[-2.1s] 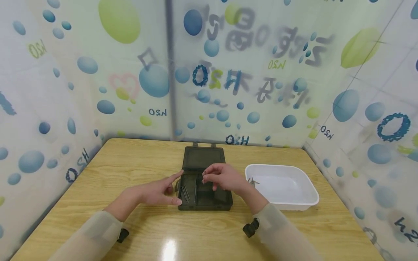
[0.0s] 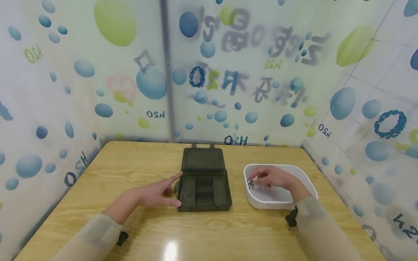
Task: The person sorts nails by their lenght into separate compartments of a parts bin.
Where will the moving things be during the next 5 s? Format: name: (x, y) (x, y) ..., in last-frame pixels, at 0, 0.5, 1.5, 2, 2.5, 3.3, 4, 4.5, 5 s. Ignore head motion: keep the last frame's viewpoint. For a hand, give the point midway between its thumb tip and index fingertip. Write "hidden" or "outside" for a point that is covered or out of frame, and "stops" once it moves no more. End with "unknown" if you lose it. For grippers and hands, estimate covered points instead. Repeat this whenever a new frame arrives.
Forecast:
long metal nail: hidden hidden (256, 183) (256, 184) (256, 183) (255, 178) (247, 170) (230, 172) (212, 176)
right hand: (248, 182) (250, 183) (255, 186) (255, 184) (255, 185) (254, 181) (243, 175) (226, 176) (207, 182)

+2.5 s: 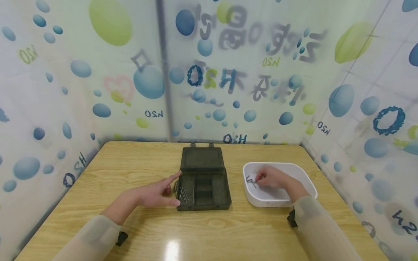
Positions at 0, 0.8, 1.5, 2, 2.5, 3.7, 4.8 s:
long metal nail: (255, 182) (254, 177) (246, 169) (229, 171) (211, 175) (193, 188) (193, 194)
right hand: (254, 183) (253, 179) (242, 173) (224, 175) (206, 181) (188, 192) (219, 182)

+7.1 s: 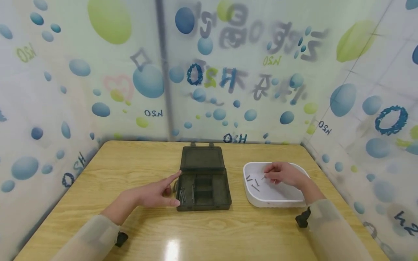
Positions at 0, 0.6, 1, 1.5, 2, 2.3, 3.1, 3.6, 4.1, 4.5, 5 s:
short metal nail: (264, 176) (256, 171) (240, 173) (225, 177) (226, 194) stops
right hand: (261, 176) (254, 167) (235, 169) (221, 175) (219, 179) (225, 175) (253, 178) (251, 183) stops

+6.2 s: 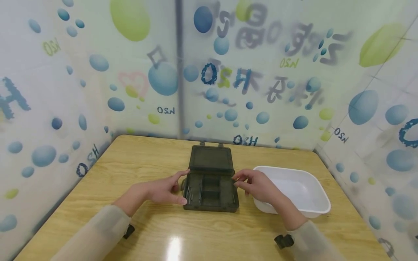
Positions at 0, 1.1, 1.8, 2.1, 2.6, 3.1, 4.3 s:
short metal nail: (234, 182) (233, 197) stops
short metal nail: (263, 196) (263, 196) (263, 196) (263, 196) (261, 194) (261, 193) (264, 182)
right hand: (231, 183) (245, 179) (261, 195) (259, 199) (259, 197) (259, 195) (260, 183)

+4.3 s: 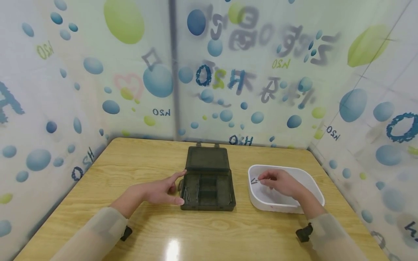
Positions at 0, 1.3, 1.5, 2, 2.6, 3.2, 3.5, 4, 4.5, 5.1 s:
short metal nail: (259, 181) (230, 180) (228, 182) (227, 195) stops
right hand: (256, 181) (228, 179) (226, 181) (226, 182) (242, 177) (255, 178) (254, 184) (252, 187) (253, 189) (253, 190)

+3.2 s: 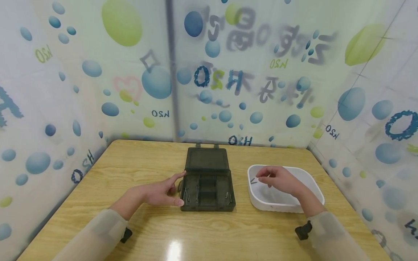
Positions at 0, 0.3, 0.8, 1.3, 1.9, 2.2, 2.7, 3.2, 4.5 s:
short metal nail: (253, 183) (253, 183) (253, 183) (255, 186) (255, 189) (256, 189) (257, 178) (242, 180) (224, 198)
right hand: (254, 178) (253, 184) (251, 187) (252, 189) (253, 190) (253, 189) (252, 177) (239, 180) (239, 181)

